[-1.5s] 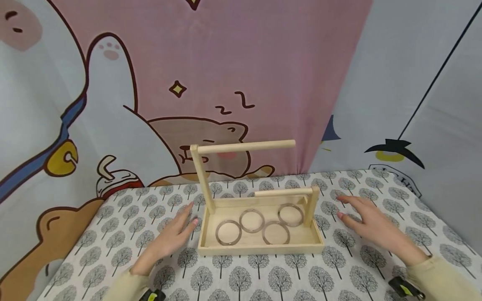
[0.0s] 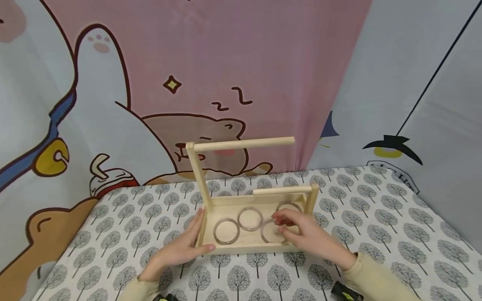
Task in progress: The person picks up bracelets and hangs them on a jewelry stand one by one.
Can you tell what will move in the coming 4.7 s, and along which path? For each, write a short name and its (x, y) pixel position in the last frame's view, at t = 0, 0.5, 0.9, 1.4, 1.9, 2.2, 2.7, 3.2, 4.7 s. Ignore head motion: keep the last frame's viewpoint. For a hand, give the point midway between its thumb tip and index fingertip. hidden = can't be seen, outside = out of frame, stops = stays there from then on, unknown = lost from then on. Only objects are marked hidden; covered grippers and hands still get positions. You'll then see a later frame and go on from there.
translucent pink bangle bracelet: (226, 232) (226, 232) (226, 232) (226, 232) (226, 231) (226, 231) (225, 231) (223, 231) (214, 222)
right hand: (279, 225) (252, 225) (232, 225) (223, 229) (222, 230) (223, 230) (224, 229) (221, 229) (210, 217)

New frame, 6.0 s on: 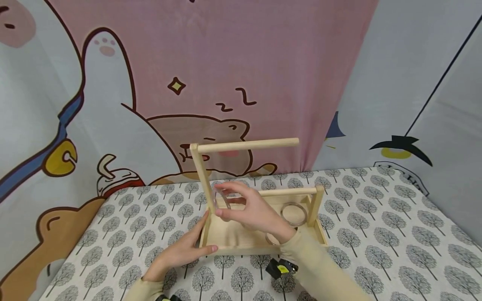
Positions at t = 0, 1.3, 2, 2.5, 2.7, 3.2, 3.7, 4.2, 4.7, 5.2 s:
translucent pink bangle bracelet: (221, 200) (268, 176) (293, 171) (306, 160) (306, 152) (298, 142) (282, 143) (274, 141) (263, 141) (250, 147)
right hand: (220, 199) (271, 173) (297, 165) (311, 154) (312, 146) (303, 138) (288, 141) (279, 139) (268, 141) (254, 146)

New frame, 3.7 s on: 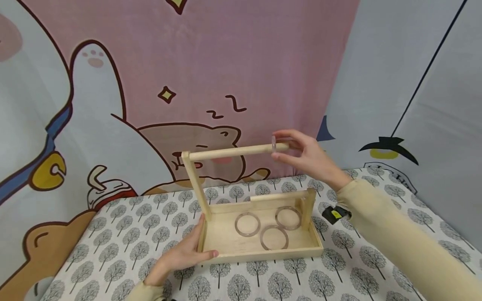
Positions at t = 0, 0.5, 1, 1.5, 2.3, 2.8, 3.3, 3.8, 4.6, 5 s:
translucent pink bangle bracelet: (274, 147) (266, 146) (255, 146) (242, 152) (222, 157) (217, 158) stops
right hand: (280, 145) (271, 144) (260, 146) (246, 151) (227, 156) (222, 157) (221, 156) (225, 152) (243, 156) (252, 166)

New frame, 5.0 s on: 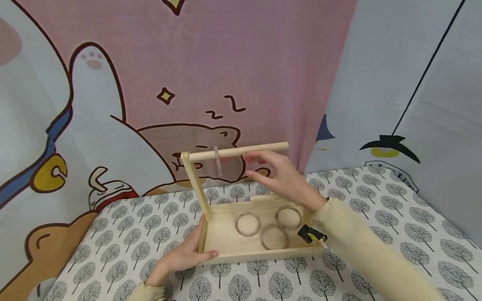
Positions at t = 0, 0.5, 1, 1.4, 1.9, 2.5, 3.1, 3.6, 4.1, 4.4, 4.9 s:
right hand: (251, 166) (256, 176) (256, 187) (258, 202) (260, 214) (264, 228) (270, 234) (267, 237) (259, 232) (255, 228) (251, 225)

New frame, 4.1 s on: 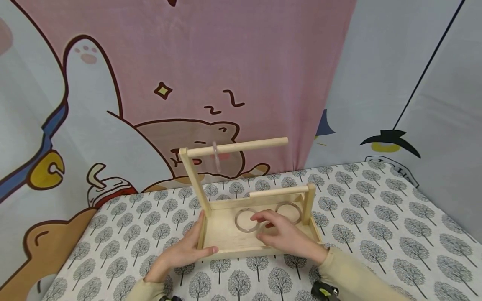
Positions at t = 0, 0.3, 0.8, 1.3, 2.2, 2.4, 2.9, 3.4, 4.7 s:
translucent pink bangle bracelet: (247, 220) (247, 220) (247, 220) (247, 219) (241, 224) (240, 224) (238, 227) (236, 228) (233, 231)
right hand: (258, 228) (255, 224) (251, 222) (248, 219) (240, 225) (239, 226) (238, 229) stops

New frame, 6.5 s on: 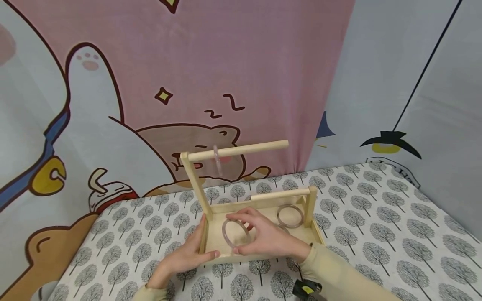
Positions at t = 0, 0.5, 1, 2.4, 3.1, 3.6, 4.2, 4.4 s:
translucent pink bangle bracelet: (236, 234) (241, 230) (247, 225) (280, 202) (287, 190) (291, 183) (295, 175) (297, 171)
right hand: (235, 234) (239, 228) (246, 224) (280, 198) (289, 188) (295, 179) (299, 171) (300, 168)

